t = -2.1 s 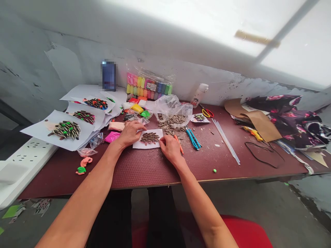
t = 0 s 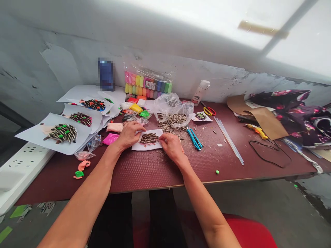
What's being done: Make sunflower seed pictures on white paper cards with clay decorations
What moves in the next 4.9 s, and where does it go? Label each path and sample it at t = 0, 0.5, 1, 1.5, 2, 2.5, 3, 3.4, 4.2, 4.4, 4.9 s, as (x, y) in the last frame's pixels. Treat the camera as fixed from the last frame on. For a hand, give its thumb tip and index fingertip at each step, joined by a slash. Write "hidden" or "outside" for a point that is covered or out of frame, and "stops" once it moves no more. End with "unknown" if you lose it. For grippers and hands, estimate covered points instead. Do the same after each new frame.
left hand: (140, 132)/(146, 131) (140, 132)/(146, 131) (140, 132)/(146, 131) (141, 132)/(146, 131) (140, 131)/(146, 131) (135, 124)/(140, 123) (132, 123)/(137, 120) (127, 129)/(133, 128) (129, 139)/(138, 133) (129, 138)/(137, 133) (130, 139)/(137, 130)
right hand: (161, 139)/(158, 141) (160, 139)/(157, 141) (158, 139)/(157, 143) (158, 139)/(156, 143) (165, 137)/(161, 137) (167, 135)/(165, 135) (168, 135)/(165, 136) (172, 134)/(169, 133) (171, 135)/(168, 133) (171, 135)/(168, 134) (168, 135)/(159, 127)

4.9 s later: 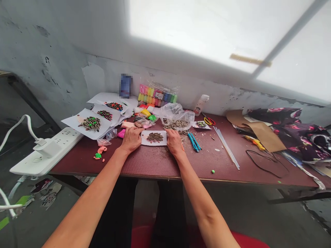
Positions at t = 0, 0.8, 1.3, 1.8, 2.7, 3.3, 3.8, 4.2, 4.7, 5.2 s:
black clay packet: (138, 119) (138, 119) (138, 119) (138, 119) (145, 119) (144, 118) (152, 117) (146, 115) (149, 121) (149, 123)
left hand: (138, 136)/(145, 129) (139, 136)/(146, 129) (136, 128)/(142, 126) (137, 122)/(139, 116) (147, 121)/(140, 114) (146, 119)/(147, 119) (153, 122)/(154, 123) (151, 116)/(152, 115) (157, 124)/(153, 124) (157, 125)/(153, 126)
right hand: (171, 136)/(164, 129) (165, 132)/(160, 131) (167, 132)/(162, 132) (167, 131)/(163, 131) (168, 131)/(163, 131) (168, 131)/(163, 131) (168, 131)/(163, 131) (167, 129)/(163, 128) (156, 116)/(156, 122) (156, 123)/(156, 125)

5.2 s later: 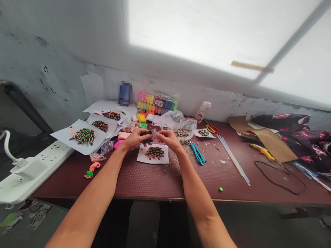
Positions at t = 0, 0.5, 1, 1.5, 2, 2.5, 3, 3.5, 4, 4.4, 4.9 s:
black clay packet: (148, 134) (148, 135) (149, 135) (148, 136) (146, 133) (146, 133) (155, 132) (154, 135) hidden hidden hidden
green clay packet: (143, 125) (143, 125) (143, 125) (143, 125) (143, 125) (143, 125) (143, 125) (144, 119) (152, 124) (153, 131) (151, 130)
left hand: (156, 136)/(153, 137) (154, 134)/(153, 132) (154, 133)/(152, 133) (155, 133)/(152, 135) (152, 133)/(150, 130) (152, 134)/(151, 131) (140, 134)/(145, 132) (144, 129)/(147, 122) (150, 130)/(153, 128) (151, 131)/(151, 122) (154, 131)/(152, 132)
right hand: (155, 134)/(156, 136) (154, 136)/(155, 135) (154, 135)/(157, 136) (152, 135)/(152, 133) (155, 136)/(154, 133) (155, 134)/(154, 135) (160, 135)/(158, 135) (161, 136)/(160, 134) (163, 136)/(157, 134) (159, 129)/(158, 126) (158, 128)/(157, 130)

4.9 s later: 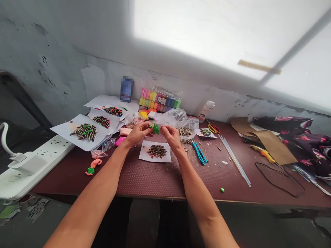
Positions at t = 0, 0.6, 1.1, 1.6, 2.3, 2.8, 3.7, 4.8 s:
green clay packet: (155, 129) (152, 130) (151, 131) (153, 131) (151, 132) (151, 131) (151, 131) (145, 128)
left hand: (157, 130)/(155, 130) (154, 127)/(154, 125) (154, 128)/(153, 128) (155, 132)/(156, 127) (156, 132)/(154, 129) (157, 133)/(153, 130) (156, 132)/(153, 130) (153, 127)/(149, 125)
right hand: (161, 127)/(159, 129) (161, 127)/(160, 132) (159, 131)/(157, 133) (160, 130)/(162, 134) (156, 132)/(157, 132) (155, 134)/(155, 132) (154, 134)/(154, 133) (161, 128)/(160, 129)

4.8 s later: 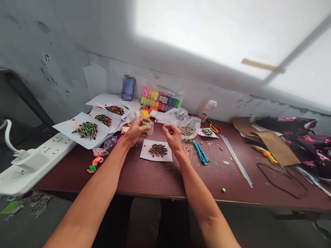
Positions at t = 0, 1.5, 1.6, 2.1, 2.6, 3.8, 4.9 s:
green clay packet: (147, 127) (147, 132) (147, 131) (147, 135) (146, 132) (145, 131) (144, 130)
left hand: (154, 126)/(150, 123) (159, 132)/(156, 132) (158, 131)/(155, 131) (159, 130)/(157, 134) (158, 132)/(155, 135) (156, 128)/(155, 130) (154, 125)/(153, 127)
right hand: (162, 127)/(162, 128) (156, 131)/(160, 134) (157, 131)/(159, 133) (156, 130)/(156, 131) (156, 132)/(155, 133) (161, 134)/(161, 135) (160, 138)/(161, 139)

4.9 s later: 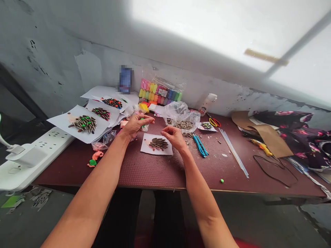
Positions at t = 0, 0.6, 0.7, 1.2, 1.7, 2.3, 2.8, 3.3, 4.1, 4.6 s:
left hand: (155, 119)/(153, 121) (155, 120)/(153, 121) (155, 122)/(154, 120) (157, 123)/(155, 122) (157, 123)/(155, 122) (157, 123)/(155, 122) (157, 126)/(154, 125) (159, 130)/(158, 127) (156, 124)/(155, 124) (157, 124)/(155, 124)
right hand: (161, 132)/(162, 133) (162, 136)/(160, 136) (162, 136)/(160, 136) (160, 137)/(158, 138) (160, 138)/(158, 139) (161, 138)/(158, 139) (161, 138)/(159, 138) (158, 131)/(157, 130) (159, 141)/(159, 142) (158, 143)/(158, 144)

